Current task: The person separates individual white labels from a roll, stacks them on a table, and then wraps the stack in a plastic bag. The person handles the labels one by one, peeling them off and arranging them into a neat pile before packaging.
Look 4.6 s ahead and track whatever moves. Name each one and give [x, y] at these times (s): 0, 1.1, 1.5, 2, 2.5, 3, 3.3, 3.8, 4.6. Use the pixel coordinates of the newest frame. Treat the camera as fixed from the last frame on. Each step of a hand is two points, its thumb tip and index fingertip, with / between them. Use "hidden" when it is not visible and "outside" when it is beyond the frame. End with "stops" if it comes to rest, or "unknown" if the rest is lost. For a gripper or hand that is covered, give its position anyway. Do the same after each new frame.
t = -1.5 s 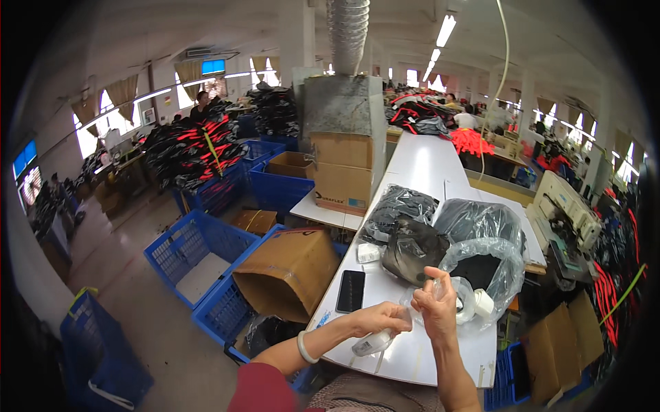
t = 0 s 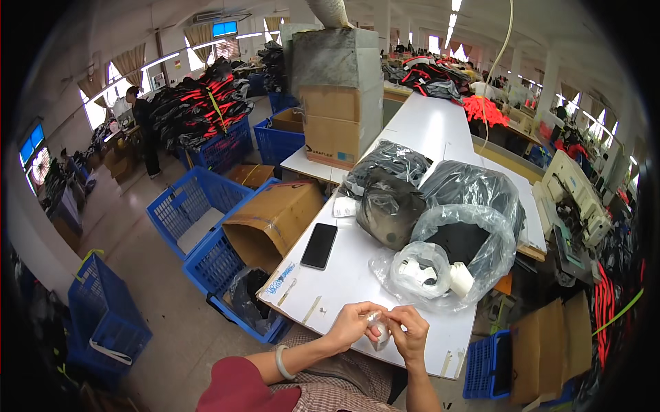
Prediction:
small clear plastic bag of white labels: [378, 331] [361, 310] [366, 325] [364, 334] [373, 338] [341, 225] [348, 180] [421, 205] [406, 222]
left hand: [380, 312]/[384, 311] [368, 304]/[368, 297] [372, 309]/[373, 300] [374, 309]/[377, 307] [372, 329]/[376, 324] [330, 208]/[337, 208] [341, 166]/[340, 166] [424, 196]/[421, 187] [365, 369]/[382, 353]
right hand: [388, 320]/[389, 312] [372, 315]/[374, 314] [380, 315]/[383, 314] [372, 320]/[378, 316] [381, 297]/[387, 301] [402, 325]/[400, 327] [401, 331]/[400, 335] [399, 331]/[401, 332] [413, 346]/[418, 349]

